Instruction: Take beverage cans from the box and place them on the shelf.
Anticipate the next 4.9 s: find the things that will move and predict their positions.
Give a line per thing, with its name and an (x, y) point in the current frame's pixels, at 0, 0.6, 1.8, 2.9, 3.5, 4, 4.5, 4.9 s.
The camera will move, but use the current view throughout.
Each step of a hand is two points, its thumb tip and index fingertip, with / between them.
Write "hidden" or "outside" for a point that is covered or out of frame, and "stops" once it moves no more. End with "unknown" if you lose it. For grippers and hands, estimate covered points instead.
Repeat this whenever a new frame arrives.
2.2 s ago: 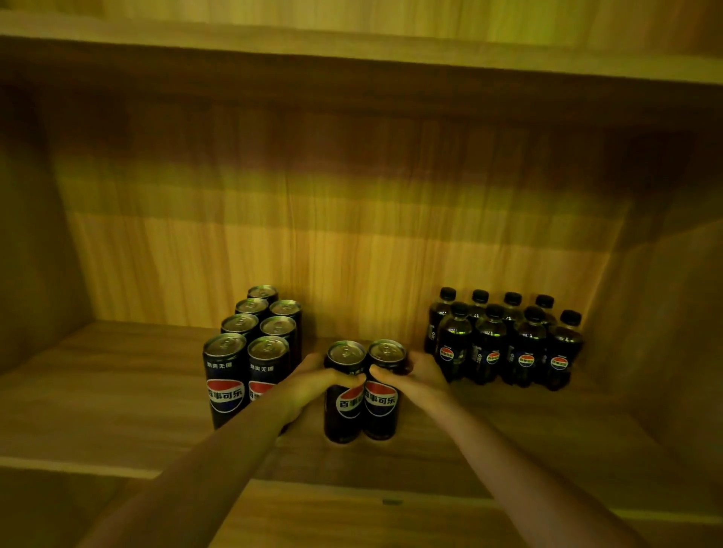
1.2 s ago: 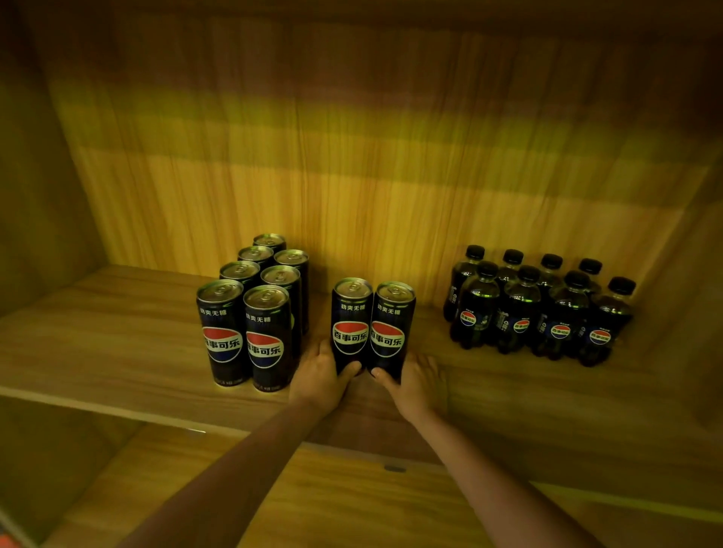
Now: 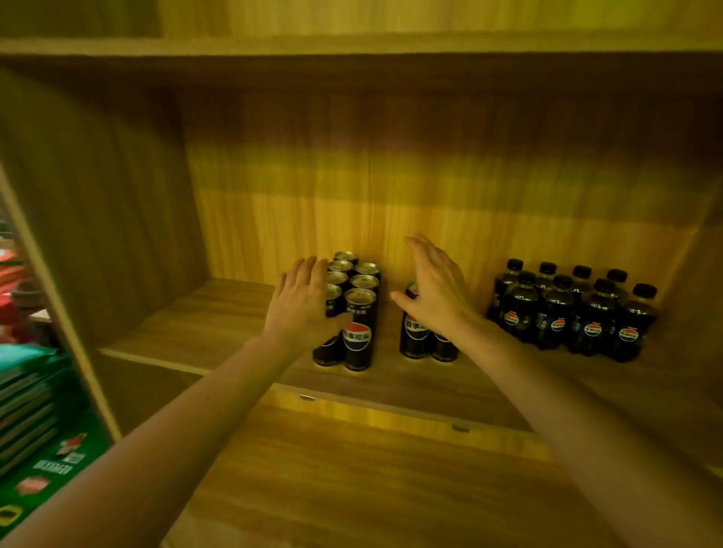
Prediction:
black Pepsi can: hidden hidden outside outside outside (148, 498) (388, 355) (411, 338)
black Pepsi can: hidden hidden outside outside outside (247, 510) (436, 365) (448, 346)
left hand: (346, 310)/(316, 253) (33, 439)/(47, 359) outside outside outside (203, 486)/(235, 415) (422, 343)/(391, 306) (437, 330)/(408, 301)
right hand: (380, 292)/(399, 235) (106, 432)/(154, 362) outside outside outside (240, 478)/(297, 420) (426, 353)/(439, 314) (440, 331)/(447, 300)

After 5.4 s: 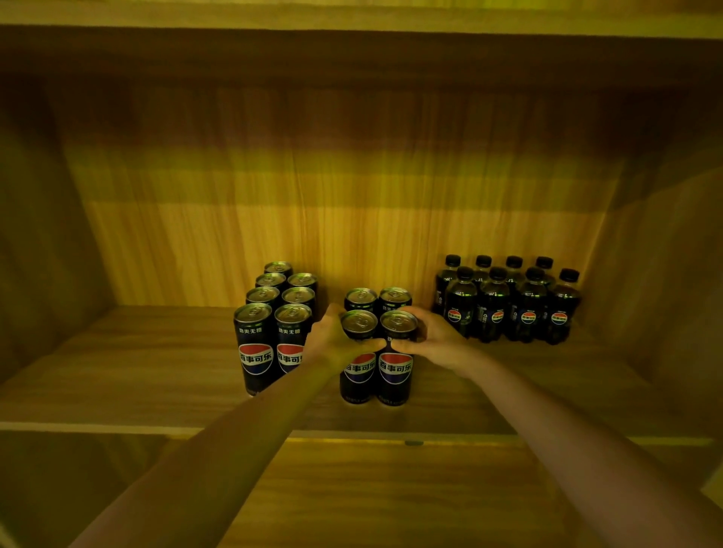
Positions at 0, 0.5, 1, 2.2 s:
black Pepsi can: (358, 357) (357, 355) (359, 350) (347, 370)
black Pepsi can: (395, 358) (395, 356) (396, 352) (385, 379)
left hand: (385, 343)/(350, 316) (372, 390)/(340, 361) (364, 385)/(340, 367) (285, 358)/(256, 283)
right hand: (387, 346)/(393, 310) (387, 391)/(415, 371) (386, 385)/(413, 375) (343, 358)/(371, 286)

